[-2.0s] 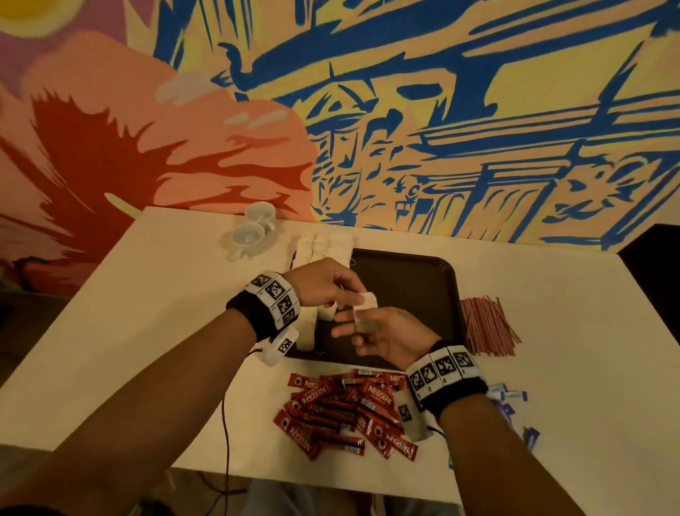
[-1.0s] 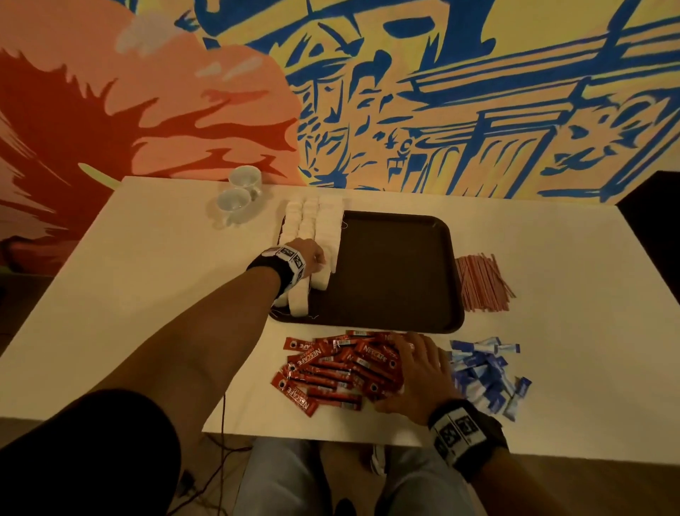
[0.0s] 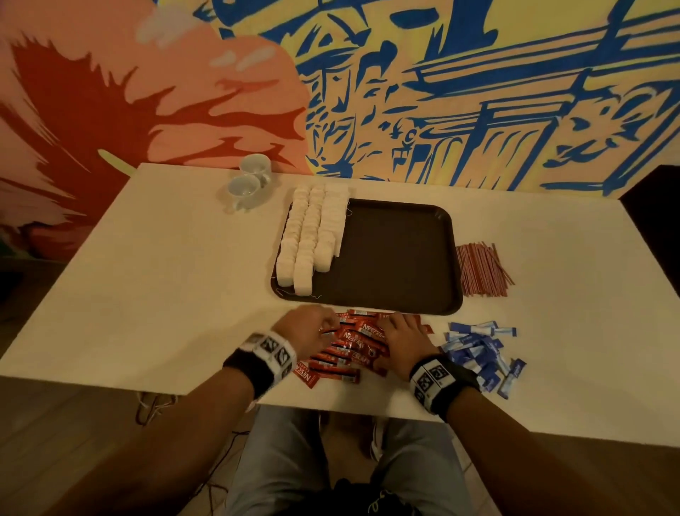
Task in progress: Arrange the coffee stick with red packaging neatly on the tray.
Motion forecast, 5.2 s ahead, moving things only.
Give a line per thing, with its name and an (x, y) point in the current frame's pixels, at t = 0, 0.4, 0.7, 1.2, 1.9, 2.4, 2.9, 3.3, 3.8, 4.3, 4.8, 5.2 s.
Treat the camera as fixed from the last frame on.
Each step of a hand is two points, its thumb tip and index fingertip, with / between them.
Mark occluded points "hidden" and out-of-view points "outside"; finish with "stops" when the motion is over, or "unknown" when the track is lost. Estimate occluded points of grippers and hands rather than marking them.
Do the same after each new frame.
pile of red coffee sticks: (348, 346) (342, 340) (342, 337) (323, 341) (356, 340) stops
bunch of red coffee sticks: hidden hidden hidden hidden (370, 288) (378, 280) (402, 282) (367, 298) (370, 286) (382, 285) (395, 294) (394, 287)
small bunch of red coffee sticks: hidden hidden hidden hidden (276, 313) (339, 311) (327, 299) (344, 291) hidden hidden hidden hidden
red Nescafe stick: hidden hidden hidden hidden hidden hidden hidden hidden hidden hidden (367, 305) (358, 293)
left hand: (338, 336)/(340, 324) (342, 374)/(342, 360) (329, 349)/(326, 343) (296, 376)/(295, 359) (276, 318)/(275, 324) (367, 322)/(359, 313) (334, 310)/(340, 321) (361, 299)/(362, 316) (365, 295)/(359, 266) (382, 312)/(374, 277) (361, 313)/(364, 304) (360, 296)/(361, 287)
right hand: (371, 360)/(377, 316) (371, 346)/(373, 317) (371, 339)/(374, 314) (370, 328)/(371, 315) (372, 286)/(375, 277) (375, 280)/(368, 278) (395, 282)/(392, 274) (375, 286)/(356, 301) (369, 292)/(350, 305) (375, 280)/(357, 293) (377, 285)/(370, 290) (370, 286)/(366, 297)

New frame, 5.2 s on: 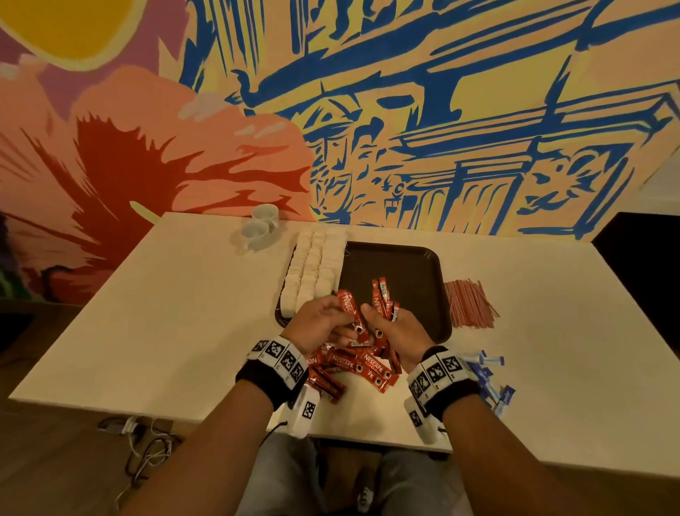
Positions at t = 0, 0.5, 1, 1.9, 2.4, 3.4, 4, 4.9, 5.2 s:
bunch of red coffee sticks: (384, 309) (395, 295) (408, 285) (425, 247) (429, 238) (430, 240) (429, 238) (421, 246) (425, 250)
red Nescafe stick: (352, 314) (358, 307) (352, 329) (358, 330) stops
red Nescafe stick: hidden hidden hidden hidden (410, 239) (396, 242) (399, 237) (383, 251) (383, 264)
left hand: (354, 316)/(355, 310) (346, 305)/(347, 301) (340, 321)/(345, 321) (406, 266)/(403, 257) (406, 260)/(407, 249) (392, 253)/(390, 236) (396, 250)/(389, 245) (374, 244)/(376, 241) (361, 263)/(367, 259)
right hand: (362, 307)/(359, 319) (378, 297)/(381, 305) (393, 283)/(395, 295) (409, 228)/(406, 257) (407, 223)/(409, 242) (408, 242)/(404, 243) (405, 235)/(404, 240) (397, 256)/(395, 259) (404, 250)/(402, 260)

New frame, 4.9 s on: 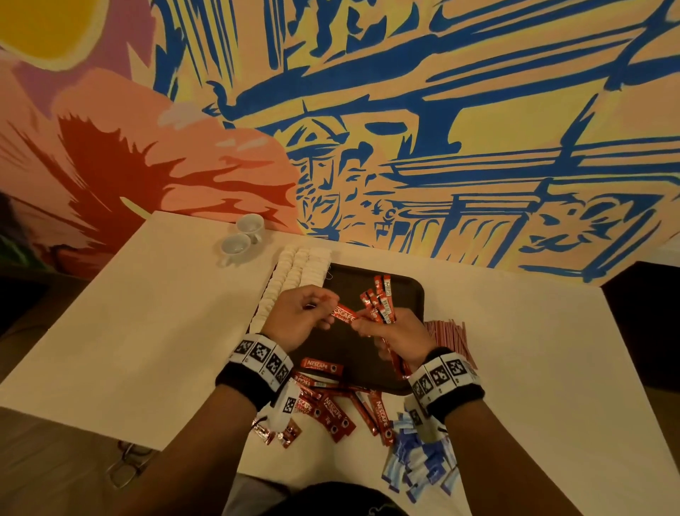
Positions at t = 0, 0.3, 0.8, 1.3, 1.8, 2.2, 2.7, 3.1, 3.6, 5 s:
bunch of red coffee sticks: (385, 311) (391, 312) (383, 319) (379, 325) (377, 325) (367, 308) (360, 310) (359, 330) (367, 336) (371, 348)
red Nescafe stick: (342, 313) (344, 322) (317, 346) (323, 350) (327, 357) stops
red Nescafe stick: hidden hidden hidden hidden hidden hidden hidden (335, 343) (307, 344) (324, 356)
left hand: (333, 305)/(336, 300) (322, 317)/(327, 314) (307, 336)/(311, 341) (306, 336)/(317, 341) (313, 341)/(325, 344) (322, 310)/(329, 307) (333, 329)/(333, 322) (333, 361)/(331, 348) (293, 339)/(295, 331) (305, 353)/(312, 347)
right hand: (356, 321)/(355, 321) (368, 309)/(367, 318) (360, 317)/(363, 327) (357, 325)/(359, 333) (356, 324)/(360, 335) (351, 295)/(351, 316) (363, 285)/(345, 303) (362, 297)/(344, 315) (329, 337)/(334, 328) (335, 343)/(342, 346)

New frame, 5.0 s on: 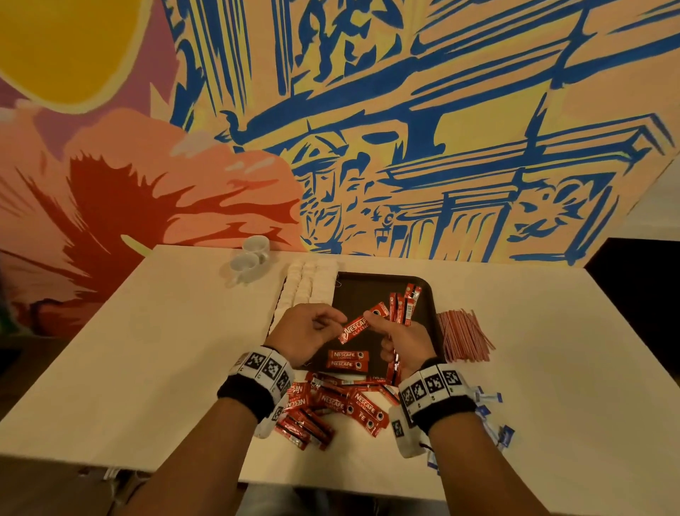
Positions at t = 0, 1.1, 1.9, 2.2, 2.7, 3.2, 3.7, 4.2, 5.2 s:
bunch of red coffee sticks: (402, 317) (411, 340) (384, 289) (379, 285) (396, 296) (389, 289) (384, 296) (390, 294) (413, 323)
red Nescafe stick: (362, 322) (348, 345) stops
red Nescafe stick: hidden hidden hidden (356, 286) (342, 292) (350, 285) (320, 302) (336, 314) (344, 320)
left hand: (340, 329)/(346, 322) (332, 334)/(340, 337) (330, 286)/(336, 282) (350, 304)/(347, 293) (330, 298)/(333, 288) (325, 290)/(330, 278) (319, 283)/(323, 269) (338, 324)/(341, 303) (339, 324)/(338, 316)
right hand: (368, 315)/(373, 322) (393, 334)/(391, 335) (386, 270)/(366, 276) (376, 267)/(357, 273) (376, 287)/(370, 282) (362, 283)/(361, 291) (356, 296)/(359, 305) (362, 305)/(361, 307) (405, 315)/(392, 318)

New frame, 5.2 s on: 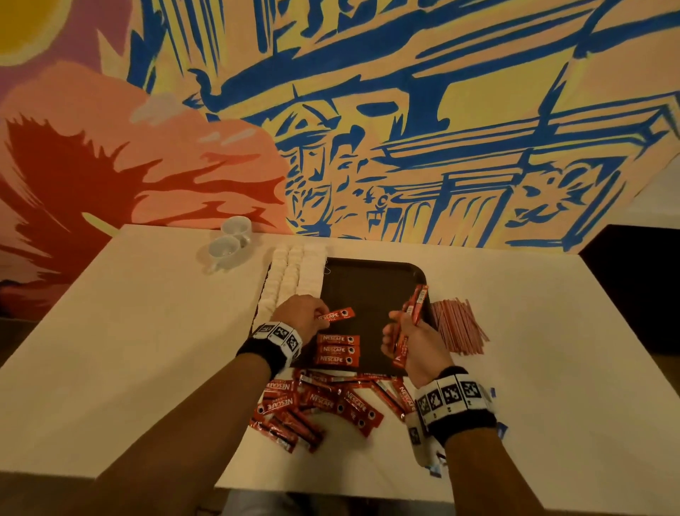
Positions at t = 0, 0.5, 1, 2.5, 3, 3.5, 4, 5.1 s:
bunch of red coffee sticks: (410, 321) (415, 332) (408, 329) (391, 328) (395, 325) (396, 334) (412, 351) (404, 345)
red Nescafe stick: (335, 316) (343, 330) stops
red Nescafe stick: hidden hidden hidden (353, 320) (349, 332) (351, 333) (343, 307) (341, 322)
left hand: (329, 319)/(328, 310) (336, 327)/(339, 320) (329, 303)/(332, 294) (329, 346)/(328, 336) (322, 339)/(322, 324) (347, 345)/(350, 326) (338, 315)/(340, 303) (338, 305)/(340, 299)
right hand: (402, 313)/(388, 316) (409, 322)/(395, 326) (398, 327)/(388, 325) (376, 322)/(363, 334) (368, 331)/(367, 335) (369, 337)/(364, 341) (409, 320)/(390, 335) (407, 317)/(383, 334)

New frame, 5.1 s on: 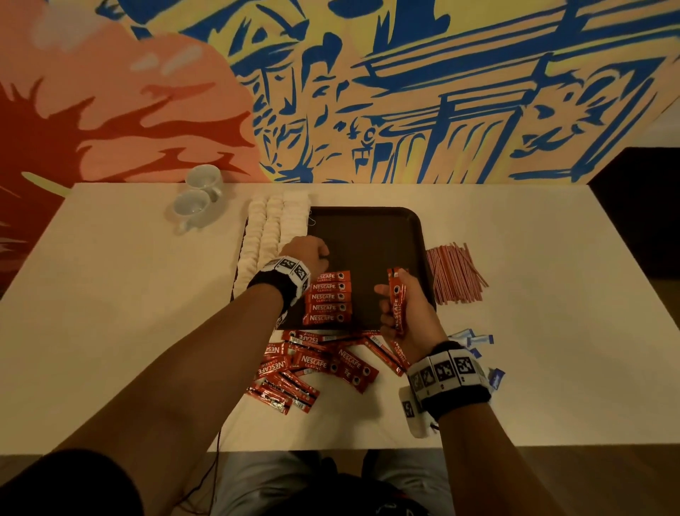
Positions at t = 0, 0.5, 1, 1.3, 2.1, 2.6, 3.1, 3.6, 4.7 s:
bunch of red coffee sticks: (397, 301) (376, 311) (350, 316) (346, 317) (357, 316) (381, 314) (405, 301) (403, 297) (396, 308)
red Nescafe stick: hidden hidden (344, 345) (337, 344) (317, 365) (322, 351) (349, 323) (342, 284) (334, 267)
left hand: (325, 261)/(327, 253) (330, 298)/(332, 292) (324, 319)/(326, 307) (318, 318)/(316, 315) (326, 334)/(329, 304) (329, 347)/(330, 338) (329, 336)/(326, 308) (338, 293)/(338, 276) (325, 260)/(332, 251)
right hand: (401, 271)/(375, 290) (371, 305)/(353, 307) (342, 322)/(325, 329) (337, 327)/(321, 332) (326, 326)/(325, 332) (348, 324)/(347, 323) (374, 303)/(371, 306) (382, 276)/(375, 291) (402, 271)/(378, 287)

